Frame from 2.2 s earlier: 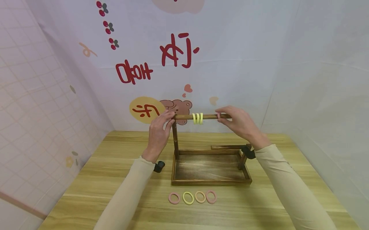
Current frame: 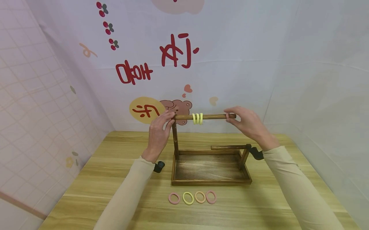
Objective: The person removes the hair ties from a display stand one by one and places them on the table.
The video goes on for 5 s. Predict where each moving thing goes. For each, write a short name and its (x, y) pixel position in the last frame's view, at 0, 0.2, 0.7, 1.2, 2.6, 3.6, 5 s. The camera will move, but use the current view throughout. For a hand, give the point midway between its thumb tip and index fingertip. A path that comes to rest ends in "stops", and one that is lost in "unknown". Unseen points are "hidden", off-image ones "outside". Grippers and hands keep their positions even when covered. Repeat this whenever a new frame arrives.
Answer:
pink hair tie: (227, 116) (228, 116) (230, 115) (233, 116) (241, 130) (235, 159) (222, 194)
right hand: (227, 116) (228, 116) (230, 116) (232, 116) (240, 133) (231, 160) (219, 196)

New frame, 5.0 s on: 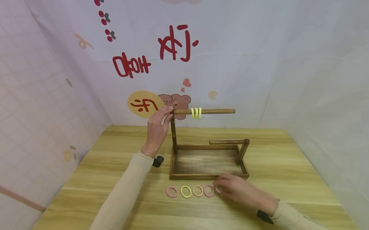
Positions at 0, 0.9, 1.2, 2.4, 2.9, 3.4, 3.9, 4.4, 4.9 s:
yellow hair tie: (199, 113) (199, 113) (199, 113) (200, 114) (202, 113) (206, 112) (211, 112) (214, 112) (218, 112)
right hand: (217, 191) (217, 180) (212, 135) (199, 115) (201, 113) (205, 112) (210, 113) (214, 113) (218, 112)

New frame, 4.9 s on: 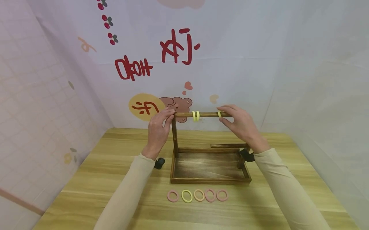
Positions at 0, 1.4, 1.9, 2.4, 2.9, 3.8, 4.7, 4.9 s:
yellow hair tie: (220, 114) (226, 115) (227, 115) (231, 114) (235, 114) (240, 122) (242, 146) (242, 150)
right hand: (219, 114) (226, 115) (228, 115) (231, 115) (236, 114) (240, 122) (241, 147) (239, 151)

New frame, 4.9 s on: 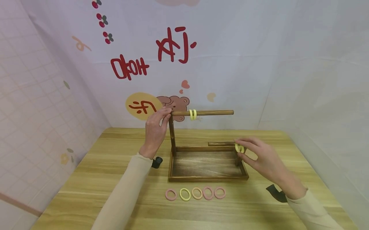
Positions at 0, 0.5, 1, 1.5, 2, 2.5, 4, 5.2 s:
yellow hair tie: (239, 148) (238, 163) (239, 175) (237, 184) (235, 190) (233, 192) stops
right hand: (236, 149) (237, 164) (237, 177) (236, 186) (233, 193) (231, 195) (205, 123) (192, 116)

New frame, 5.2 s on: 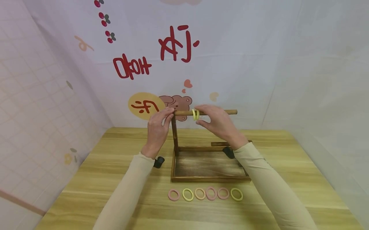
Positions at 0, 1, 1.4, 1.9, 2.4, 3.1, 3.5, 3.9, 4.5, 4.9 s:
yellow hair tie: (198, 114) (198, 114) (198, 113) (198, 113) (200, 114) (202, 113) (203, 113) (205, 113) (208, 113) (209, 113)
right hand: (195, 116) (197, 114) (197, 113) (199, 112) (200, 115) (202, 114) (203, 114) (206, 113) (208, 113) (210, 113)

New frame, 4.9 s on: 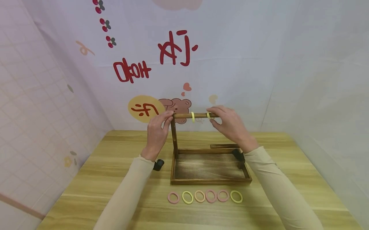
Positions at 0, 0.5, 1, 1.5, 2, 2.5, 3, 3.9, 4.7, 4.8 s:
yellow hair tie: (208, 115) (210, 115) (213, 115) (215, 115) (218, 115) (220, 115) (222, 115) (227, 115) (236, 114) (239, 114)
right hand: (209, 116) (211, 116) (214, 115) (216, 115) (219, 115) (221, 114) (223, 115) (228, 114) (237, 114) (239, 114)

